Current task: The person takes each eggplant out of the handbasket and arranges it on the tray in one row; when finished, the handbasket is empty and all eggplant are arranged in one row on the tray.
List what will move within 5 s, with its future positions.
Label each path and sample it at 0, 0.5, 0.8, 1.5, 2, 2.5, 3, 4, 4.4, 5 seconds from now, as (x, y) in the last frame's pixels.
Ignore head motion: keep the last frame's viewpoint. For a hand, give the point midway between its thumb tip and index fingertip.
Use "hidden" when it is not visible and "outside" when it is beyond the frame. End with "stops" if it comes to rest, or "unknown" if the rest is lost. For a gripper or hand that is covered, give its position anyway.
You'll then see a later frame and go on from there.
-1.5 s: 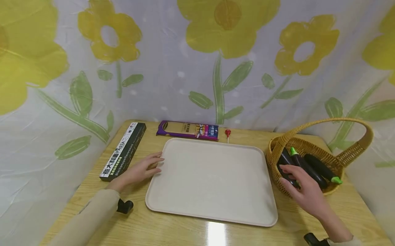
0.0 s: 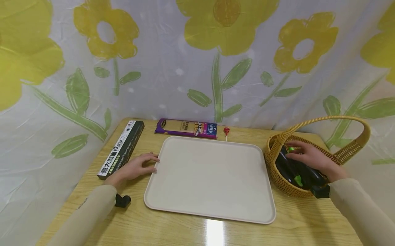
dark purple eggplant with green stem: (286, 166) (286, 167) (287, 167) (290, 168) (290, 165) (292, 172) (283, 185) (198, 166) (187, 162) (183, 161)
right hand: (279, 149) (275, 154) (275, 154) (276, 157) (279, 152) (284, 162) (274, 172) (192, 159) (180, 155) (177, 154)

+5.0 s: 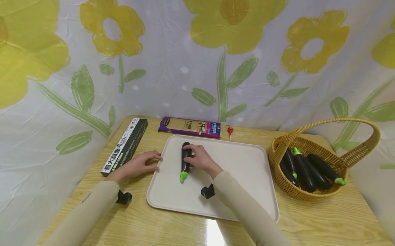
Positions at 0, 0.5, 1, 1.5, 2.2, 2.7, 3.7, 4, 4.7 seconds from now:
right hand: (180, 153) (178, 153) (178, 153) (182, 153) (208, 166) (230, 185) (293, 147) (296, 139) (277, 142)

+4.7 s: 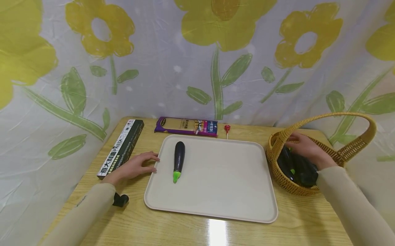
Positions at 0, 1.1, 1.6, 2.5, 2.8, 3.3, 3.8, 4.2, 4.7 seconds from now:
dark purple eggplant with green stem: (288, 158) (288, 159) (288, 161) (294, 154) (293, 158) (298, 172) (285, 185) (260, 176) (213, 176)
right hand: (274, 138) (274, 147) (272, 150) (283, 141) (283, 145) (290, 159) (276, 169) (250, 165) (205, 167)

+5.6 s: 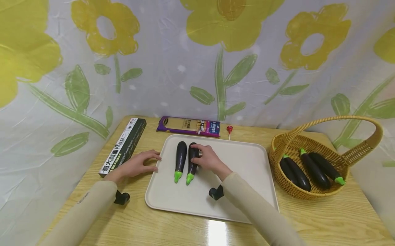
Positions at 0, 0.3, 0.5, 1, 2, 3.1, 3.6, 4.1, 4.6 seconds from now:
right hand: (187, 153) (186, 152) (186, 152) (186, 153) (215, 178) (289, 153) (297, 141) (287, 152) (283, 161)

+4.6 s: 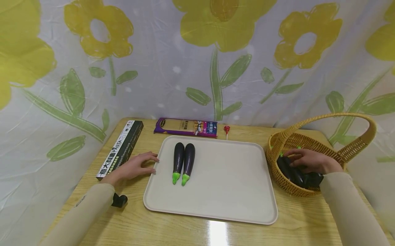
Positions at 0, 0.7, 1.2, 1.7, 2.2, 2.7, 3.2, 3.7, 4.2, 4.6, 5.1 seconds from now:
dark purple eggplant with green stem: (293, 171) (292, 168) (293, 163) (295, 160) (294, 167) (293, 179) (286, 190) (252, 181) (211, 173) (201, 168) (200, 166)
right hand: (280, 160) (280, 156) (280, 154) (283, 151) (282, 158) (283, 169) (274, 179) (240, 173) (202, 167) (193, 161) (192, 160)

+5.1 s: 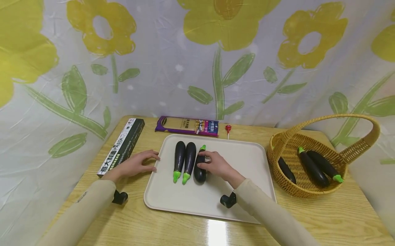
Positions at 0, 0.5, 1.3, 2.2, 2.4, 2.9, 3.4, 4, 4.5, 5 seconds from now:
dark purple eggplant with green stem: (286, 171) (286, 171) (286, 171) (286, 171) (286, 171) (286, 171) (286, 171) (287, 171) (292, 161) (288, 163)
right hand: (193, 159) (192, 159) (196, 162) (248, 175) (269, 167) (284, 150) (280, 150) (275, 161) (279, 156) (277, 156)

